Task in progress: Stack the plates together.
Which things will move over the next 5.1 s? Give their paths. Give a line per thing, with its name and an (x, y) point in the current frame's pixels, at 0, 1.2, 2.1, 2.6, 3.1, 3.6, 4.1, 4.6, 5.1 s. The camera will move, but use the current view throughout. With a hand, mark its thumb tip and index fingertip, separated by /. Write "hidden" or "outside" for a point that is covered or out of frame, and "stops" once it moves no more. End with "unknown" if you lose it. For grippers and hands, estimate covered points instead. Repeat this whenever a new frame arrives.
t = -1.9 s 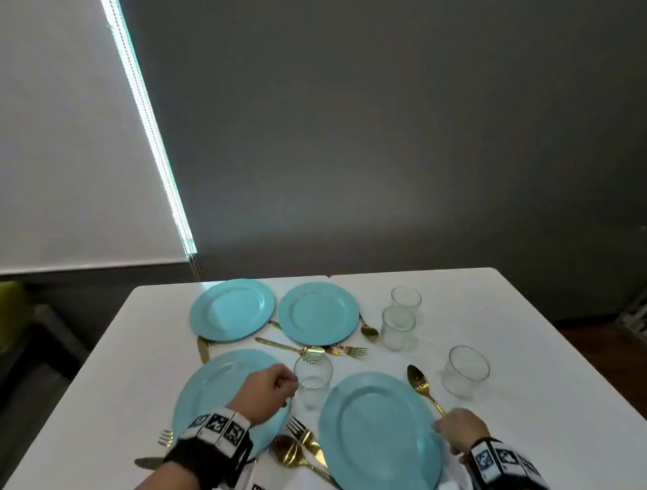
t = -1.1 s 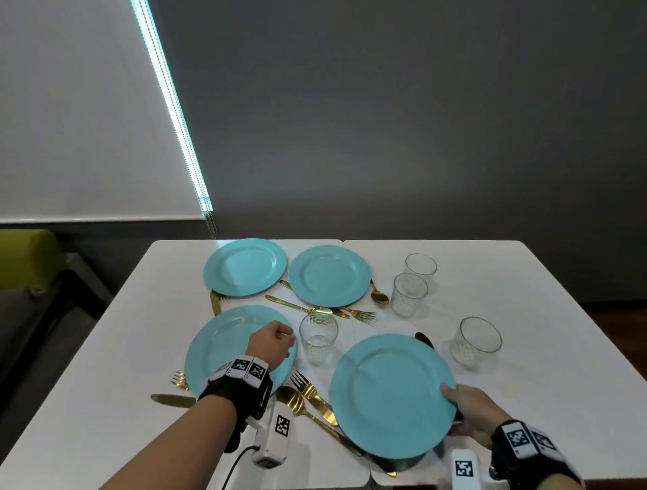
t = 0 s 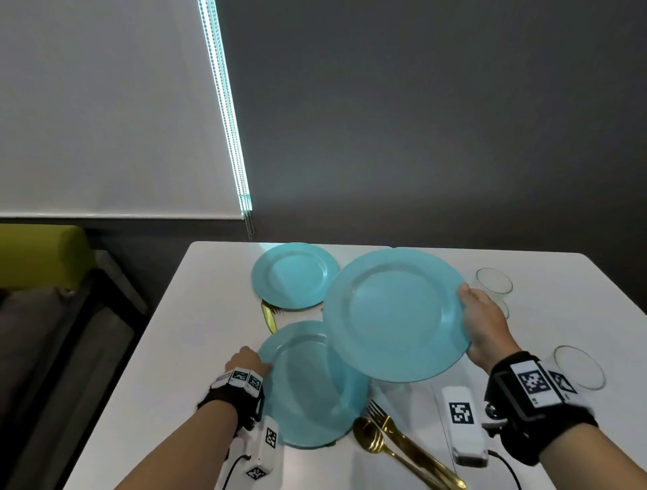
turquoise plate: (397, 314) (349, 305) (337, 270) (346, 272) (355, 261) hidden hidden hidden hidden
turquoise plate: (311, 384) (337, 306) hidden hidden hidden hidden hidden hidden hidden
turquoise plate: (393, 288) (393, 288) (396, 291) (415, 269) (428, 243) (396, 276) (411, 267) (411, 277) (399, 269)
left hand: (270, 364)/(249, 359) (281, 277)/(297, 279) (298, 259)/(295, 254) (306, 257)/(304, 258) (327, 242)/(330, 247) (331, 257)/(335, 261) (281, 279)/(265, 287) (285, 299)/(266, 301) (296, 284)/(295, 284)
right hand: (463, 283)/(450, 285) (402, 284)/(406, 287) (415, 310)/(423, 313) (448, 261)/(443, 265) (490, 231)/(479, 235) (448, 264)/(442, 265) (462, 253)/(461, 252) (459, 255)/(457, 256) (448, 246)/(446, 245)

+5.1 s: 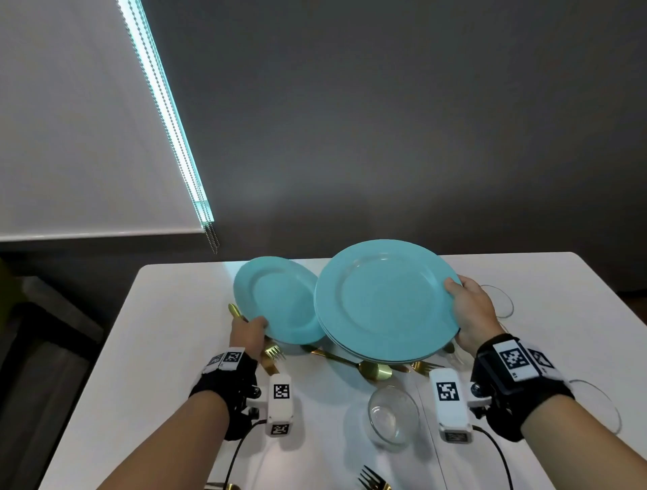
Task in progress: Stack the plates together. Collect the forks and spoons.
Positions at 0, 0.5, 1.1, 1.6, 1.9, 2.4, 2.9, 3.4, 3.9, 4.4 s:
turquoise plate: (389, 299) (356, 299) (297, 326) (173, 337) (183, 346) (196, 335) stops
turquoise plate: (280, 300) (286, 315) hidden hidden hidden hidden hidden hidden hidden hidden
gold fork: (374, 480) (374, 480) (374, 480) (374, 480) (374, 480) (374, 480) (374, 480) outside (469, 448) (470, 446)
left hand: (269, 323)/(268, 320) (253, 298)/(266, 299) (243, 323)/(241, 324) (136, 359)/(120, 373) (149, 371)/(136, 390) (165, 360)/(136, 379) (217, 353)/(202, 342) (301, 411)/(292, 393) (406, 416)/(407, 419) (477, 437)/(491, 446)
right hand: (448, 277)/(444, 272) (416, 281)/(412, 273) (357, 302)/(353, 296) (331, 330)/(331, 328) (321, 342)/(319, 343) (322, 378)/(320, 377) (348, 419)/(346, 421) outside (465, 460)/(476, 466) (480, 464)/(495, 471)

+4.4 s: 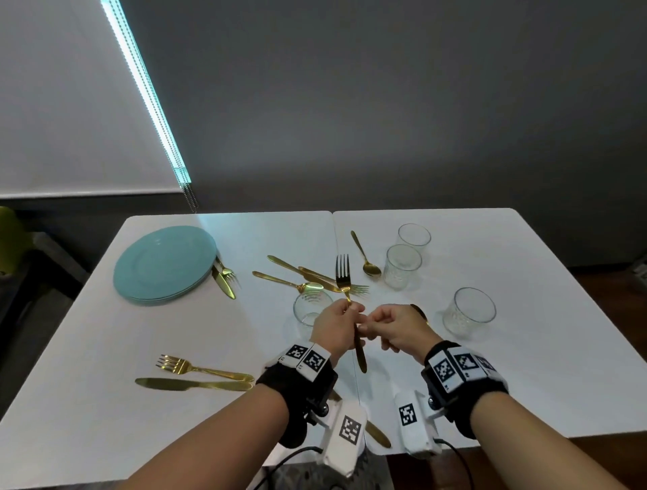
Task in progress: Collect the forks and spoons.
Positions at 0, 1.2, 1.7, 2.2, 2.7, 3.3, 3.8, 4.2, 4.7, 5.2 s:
gold fork: (351, 311) (293, 263) (228, 248) (232, 218) (248, 213) hidden hidden hidden hidden hidden
gold fork: (334, 282) (334, 282) (334, 282) (331, 281) (332, 280) (300, 235) (276, 251) (265, 252) (265, 246) (273, 238)
gold spoon: (419, 312) (335, 274) (275, 273) (257, 252) (265, 248) hidden hidden hidden hidden hidden
gold spoon: (364, 255) (364, 255) (364, 255) (364, 255) (364, 255) (364, 255) (356, 241) (359, 247) (341, 248) (286, 259)
left hand: (356, 304)/(365, 310) (324, 266)/(331, 276) (280, 263)/(285, 273) (264, 248)/(269, 253) (270, 244)/(276, 248) (292, 233)/(299, 240) (278, 243)/(278, 252) (269, 251)/(271, 253) (267, 238)/(272, 244) (270, 231)/(275, 239)
right hand: (359, 326)/(368, 328) (332, 283)/(337, 286) (318, 279)/(320, 280) (341, 271)/(336, 269) (345, 276)/(344, 281) (305, 234)/(298, 237) (351, 236)/(354, 240) (360, 249)/(359, 258) (346, 242)/(348, 246) (288, 234)/(287, 238)

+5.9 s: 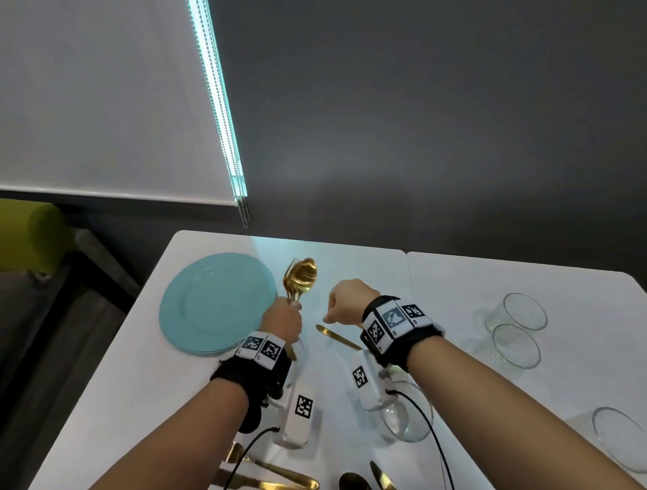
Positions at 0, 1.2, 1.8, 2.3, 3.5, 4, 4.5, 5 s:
gold fork: hidden (304, 277) (319, 306) (281, 311) hidden hidden hidden hidden
gold spoon: (365, 354) (365, 354) (365, 354) (344, 339) (311, 369) (302, 401) hidden hidden
gold spoon: (354, 483) (354, 483) (354, 483) (354, 483) (354, 483) (354, 483) outside (369, 470)
left hand: (295, 305)/(301, 309) (270, 273)/(275, 285) (324, 301)/(324, 314) (285, 298)/(292, 316) (312, 366)/(320, 374) (304, 400)/(312, 416) (305, 416)/(312, 427) (317, 427)/(321, 426)
right hand: (324, 315)/(335, 311) (324, 277)/(323, 280) (327, 293)/(324, 298) (345, 336)/(351, 332) (329, 356)/(325, 360) (318, 409)/(304, 396) outside (359, 463)/(379, 482)

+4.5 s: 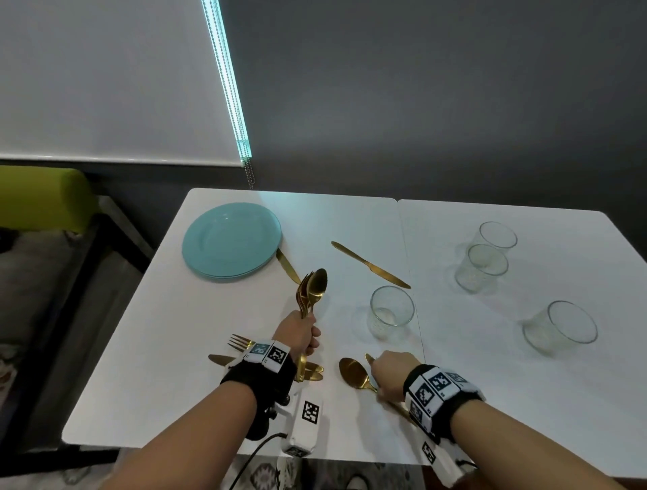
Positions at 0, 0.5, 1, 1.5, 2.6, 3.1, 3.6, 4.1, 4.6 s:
gold fork: (258, 350) (258, 350) (258, 350) (258, 350) (284, 288) (261, 278) (248, 286) hidden hidden
gold spoon: (376, 390) (361, 341) (348, 322) (300, 314) hidden hidden hidden hidden hidden
gold knife: (243, 365) (243, 365) (243, 365) (243, 365) (243, 365) (243, 365) (243, 365) (243, 365) (228, 359)
left hand: (310, 313)/(316, 321) (320, 317)/(323, 319) (341, 314)/(363, 331) (302, 305)/(312, 316) (266, 283)/(271, 290) (284, 286)/(294, 299) (281, 293)/(291, 305) (264, 294)/(272, 306) (228, 297)/(238, 308)
right hand: (385, 387)/(389, 382) (354, 339)/(370, 349) (343, 315)/(355, 324) (325, 332)/(327, 329) (311, 299)/(314, 308) (292, 294)/(292, 300) (281, 299)/(284, 303) (275, 308)/(279, 309) (261, 367)/(266, 353)

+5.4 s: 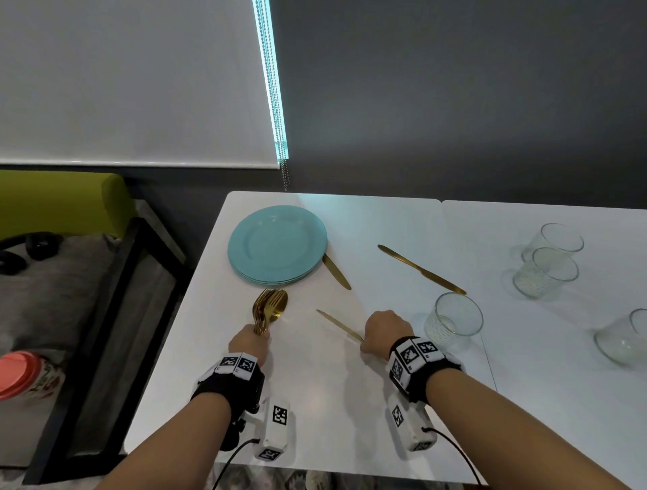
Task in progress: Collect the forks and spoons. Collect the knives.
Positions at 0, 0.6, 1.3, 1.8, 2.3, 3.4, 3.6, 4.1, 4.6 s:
gold knife: (356, 335) (366, 330) (381, 322) (404, 325) (397, 319) (321, 216) (310, 195) (298, 187) (304, 187)
gold knife: hidden hidden hidden (473, 410) (465, 404) (321, 264) (310, 253) (300, 256) (304, 256)
left hand: (265, 330)/(261, 337) (283, 341)/(255, 330) (365, 334)/(372, 331) (375, 328)/(383, 330) (374, 321)/(378, 326) (322, 263)/(330, 267) (310, 251)/(319, 254) (300, 251)/(308, 251) (304, 251)/(311, 253)
right hand: (366, 344)/(372, 340) (367, 334)/(372, 334) (368, 323)/(368, 326) (478, 421)/(484, 403) (478, 414)/(480, 400) (345, 264)/(346, 268) (348, 255)/(344, 257) (325, 243)/(328, 249) (313, 248)/(324, 252)

